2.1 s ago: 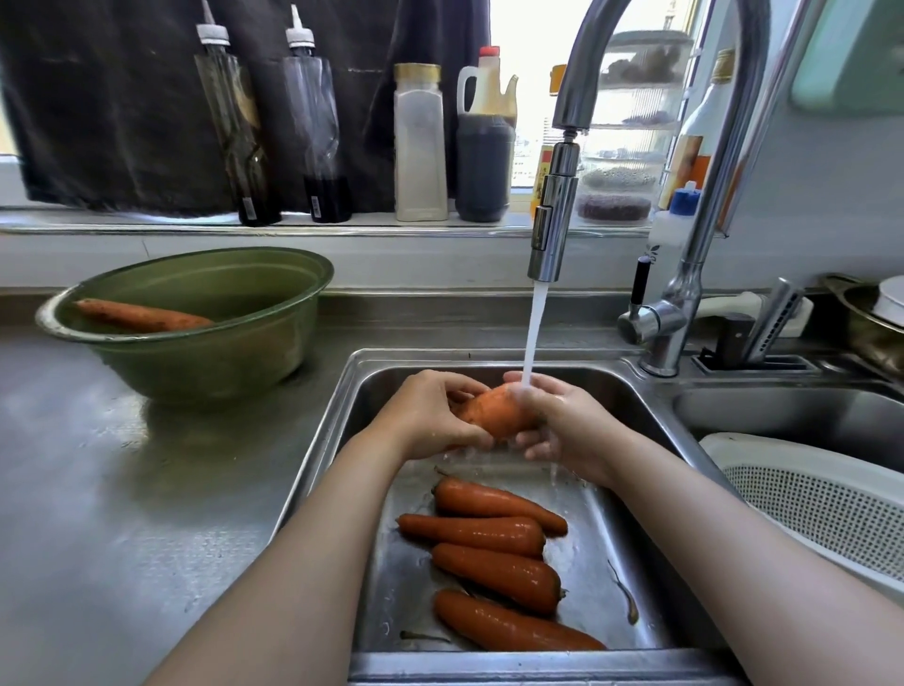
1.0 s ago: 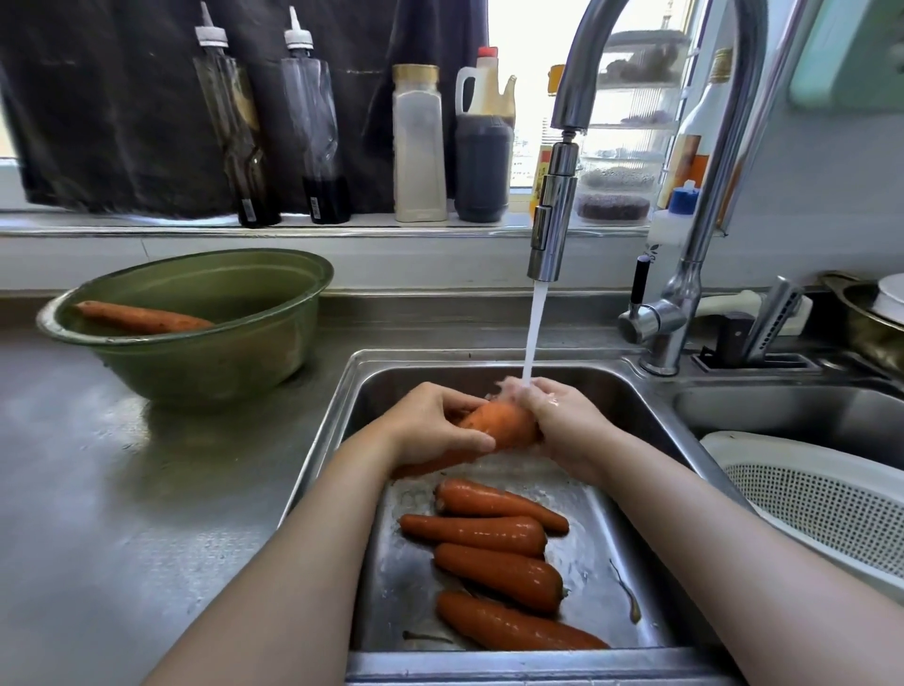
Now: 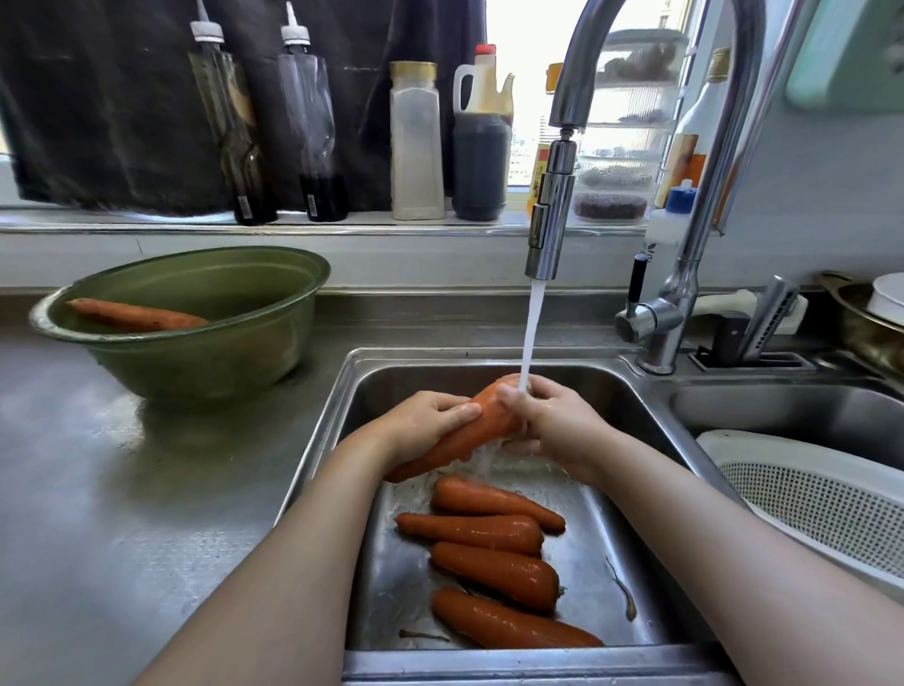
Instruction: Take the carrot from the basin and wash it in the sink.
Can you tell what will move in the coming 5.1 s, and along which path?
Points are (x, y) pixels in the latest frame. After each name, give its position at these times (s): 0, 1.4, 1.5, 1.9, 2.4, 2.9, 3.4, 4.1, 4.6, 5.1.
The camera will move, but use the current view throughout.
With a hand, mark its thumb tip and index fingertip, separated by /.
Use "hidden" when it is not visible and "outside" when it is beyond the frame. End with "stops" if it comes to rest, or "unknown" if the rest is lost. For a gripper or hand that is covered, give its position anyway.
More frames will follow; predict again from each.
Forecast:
large orange carrot: (463, 434) (476, 426) (487, 422) (488, 421) (489, 415) (481, 413) (490, 409) stops
left hand: (479, 405)/(492, 408) (504, 427)/(506, 413) (510, 425)/(510, 409) (507, 427)/(508, 403) (510, 430)/(509, 398) (494, 437)/(496, 397) (506, 434)/(512, 391) (496, 433)/(492, 379) (499, 432)/(495, 386) (499, 424)/(500, 396)
right hand: (497, 388)/(495, 382) (508, 378)/(501, 384) (521, 369)/(507, 379) (523, 372)/(505, 385) (501, 386)/(507, 381) (505, 414)/(499, 387) (497, 402)/(510, 383) (502, 424)/(503, 382) (495, 417)/(505, 382) (500, 397)/(503, 375)

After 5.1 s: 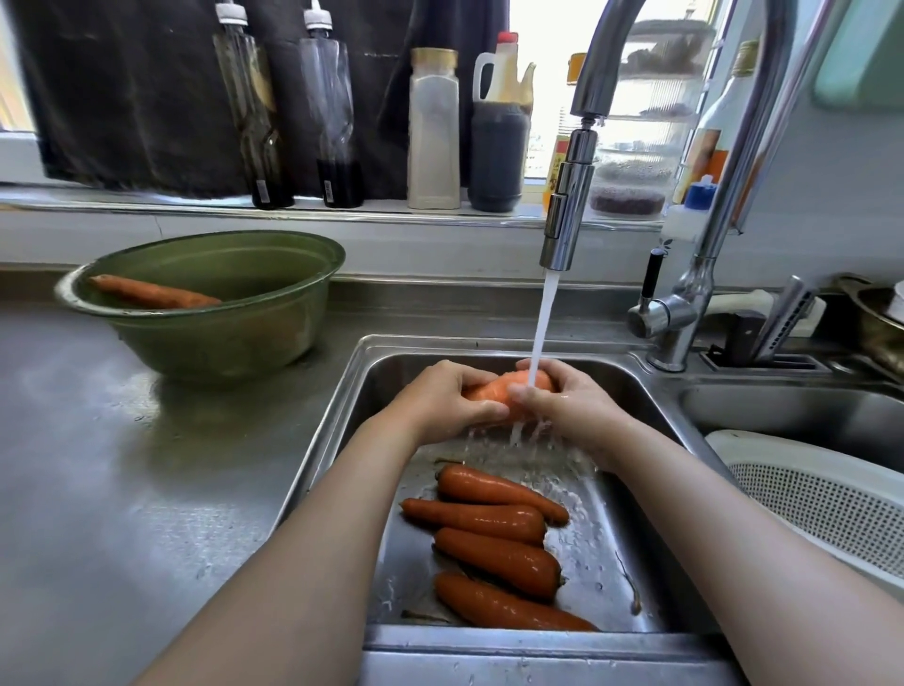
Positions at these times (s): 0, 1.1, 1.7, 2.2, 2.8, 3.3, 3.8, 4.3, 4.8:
large orange carrot: (493, 395) (493, 397) (485, 392) (494, 427) (493, 433) (492, 425) (493, 425) (494, 422) (477, 430)
left hand: (507, 414)/(509, 386) (513, 415)/(514, 383) (501, 402)/(499, 373) (521, 419)/(517, 365) (519, 418)/(517, 372) (518, 408)/(514, 362) (527, 409)/(522, 362) (523, 404)/(520, 362) (493, 413)/(505, 405)
right hand: (509, 387)/(513, 366) (502, 382)/(512, 367) (513, 374)/(525, 357) (528, 364)/(515, 359) (511, 378)/(523, 369) (516, 363)/(535, 352) (533, 348)/(533, 340) (544, 339)/(525, 346) (502, 396)/(502, 387)

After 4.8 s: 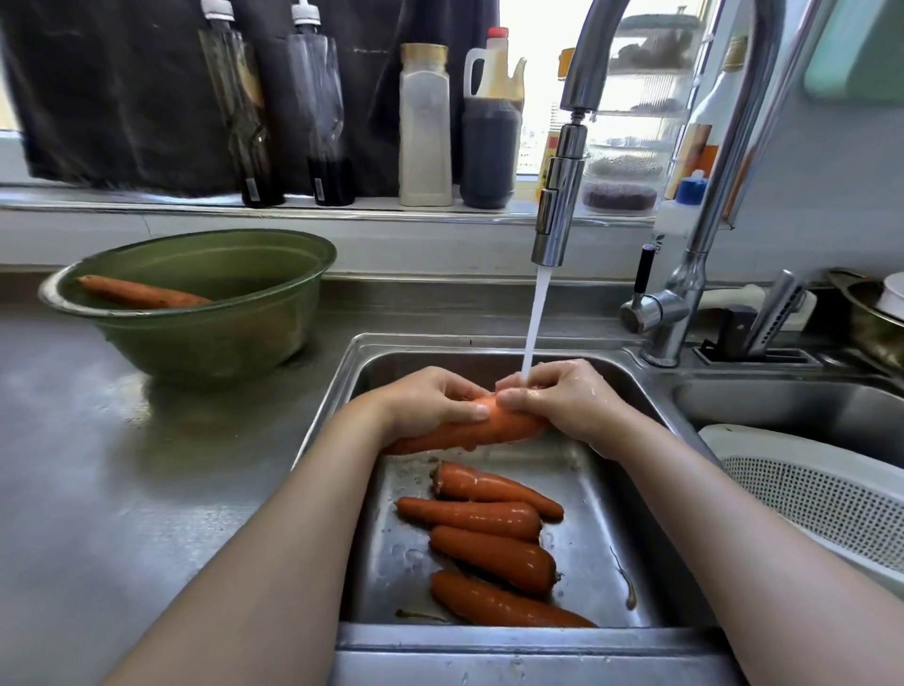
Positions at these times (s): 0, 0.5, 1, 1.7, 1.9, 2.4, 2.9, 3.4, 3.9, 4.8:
left hand: (487, 410)/(499, 402) (501, 399)/(511, 391) (507, 394)/(500, 409) (504, 374)/(504, 400) (499, 379)/(505, 414) (502, 381)/(505, 420) (500, 404)/(509, 408) (499, 397)/(510, 398) (500, 391)/(513, 388) (498, 396)/(512, 404)
right hand: (495, 394)/(495, 384) (516, 358)/(502, 381) (515, 364)/(494, 384) (507, 380)/(509, 374) (522, 347)/(510, 370) (516, 348)/(504, 365) (500, 384)/(499, 366) (528, 355)/(503, 354) (508, 352)/(507, 360) (502, 357)/(501, 377)

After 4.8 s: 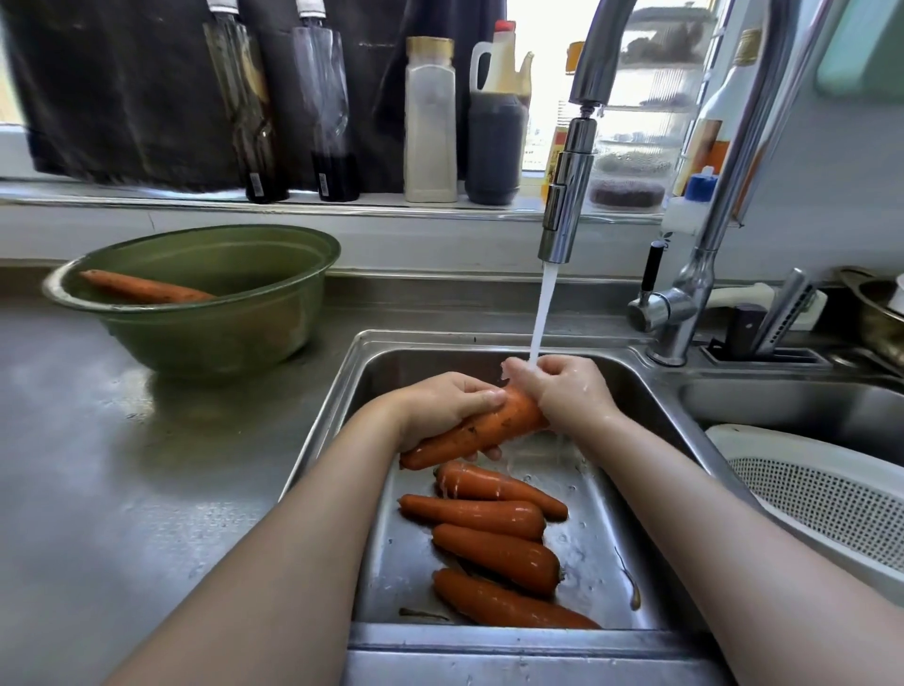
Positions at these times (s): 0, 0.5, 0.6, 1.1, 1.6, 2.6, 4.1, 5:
large orange carrot: (477, 430) (476, 424) (473, 423) (492, 421) (514, 413) (505, 413) (514, 416) (498, 421)
left hand: (503, 393)/(517, 402) (502, 381)/(511, 406) (497, 380)/(509, 403) (512, 410)/(522, 399) (531, 418)/(537, 395) (526, 379)/(534, 373) (519, 407)/(540, 388) (515, 402)/(524, 383)
right hand: (507, 354)/(505, 375) (507, 353)/(505, 367) (508, 367)/(500, 368) (530, 354)/(519, 365) (535, 357)/(541, 354) (532, 359)/(535, 353) (535, 360)/(540, 351) (527, 365)/(529, 354)

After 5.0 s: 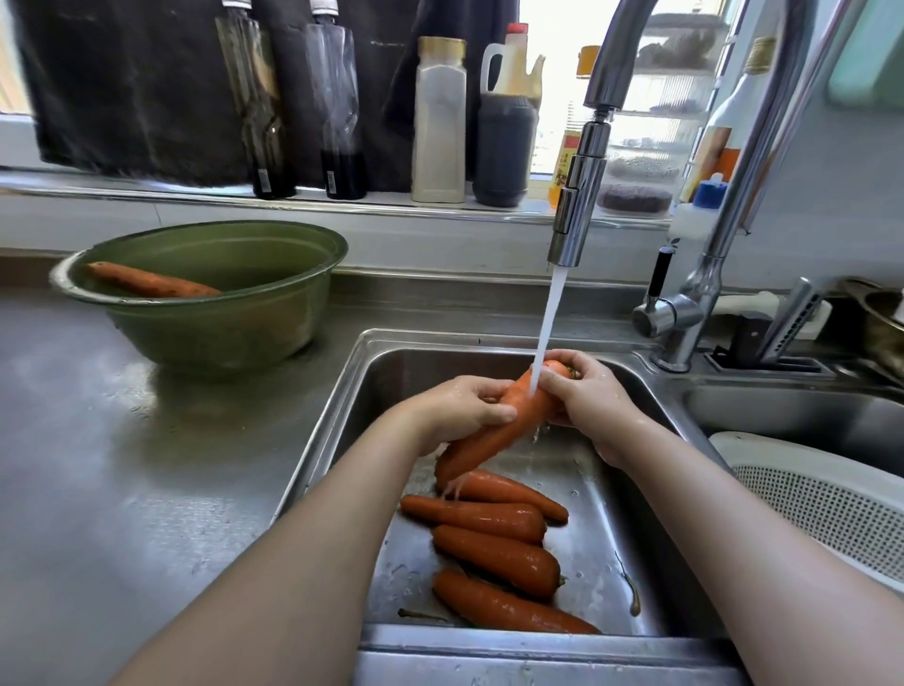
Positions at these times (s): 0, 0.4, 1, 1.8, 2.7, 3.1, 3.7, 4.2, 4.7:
large orange carrot: (501, 423) (502, 421) (517, 422) (483, 424) (473, 414) (484, 415) (478, 415) (482, 415) (488, 416)
left hand: (520, 405)/(529, 386) (516, 428)/(531, 387) (542, 407)/(544, 400) (509, 396)/(515, 406) (511, 414)/(505, 395) (523, 419)/(520, 392) (515, 422)/(517, 392) (519, 428)/(522, 389) (528, 430)/(520, 389)
right hand: (532, 368)/(534, 357) (533, 366)/(536, 355) (555, 341)/(548, 353) (516, 385)/(513, 360) (524, 361)/(503, 352) (529, 351)/(513, 358) (521, 384)/(505, 368) (516, 379)/(508, 370) (518, 360)/(513, 365)

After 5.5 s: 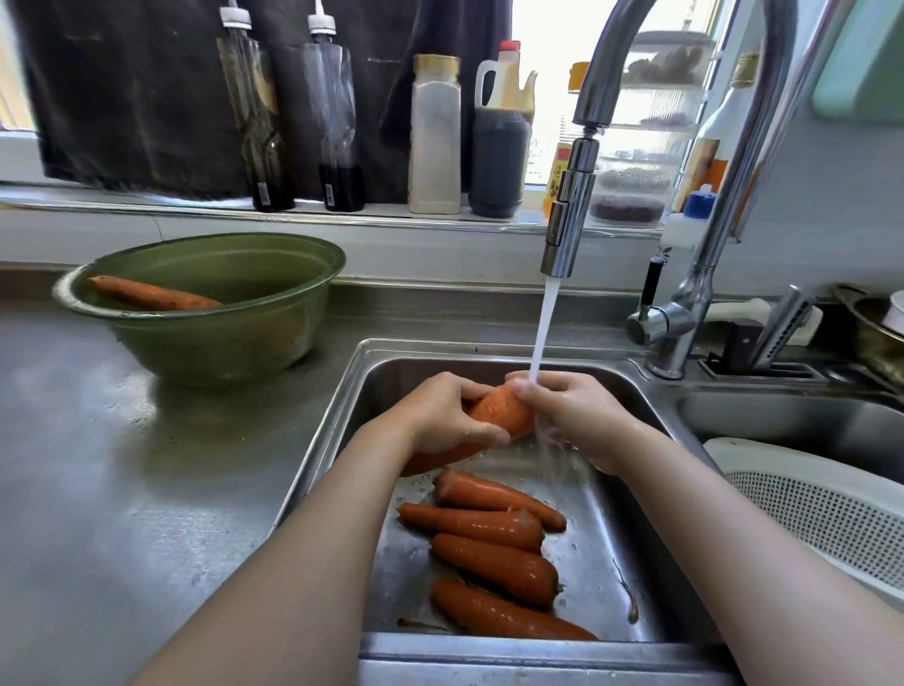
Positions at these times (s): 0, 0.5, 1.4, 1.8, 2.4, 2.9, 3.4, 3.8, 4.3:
large orange carrot: (476, 427) (477, 427) (481, 434) (473, 435) (473, 439) (474, 443) (487, 443) (493, 436) (518, 420)
left hand: (513, 439)/(513, 403) (519, 426)/(515, 398) (517, 443)/(514, 409) (509, 441)/(507, 404) (510, 442)/(510, 406) (500, 438)/(505, 409) (508, 406)/(507, 404) (498, 367)/(509, 398) (498, 363)/(525, 381)
right hand: (510, 382)/(503, 378) (514, 365)/(506, 365) (516, 385)/(505, 384) (526, 383)/(503, 383) (516, 397)/(503, 388) (518, 388)/(503, 383) (533, 369)/(512, 381) (525, 364)/(510, 355) (533, 376)/(517, 390)

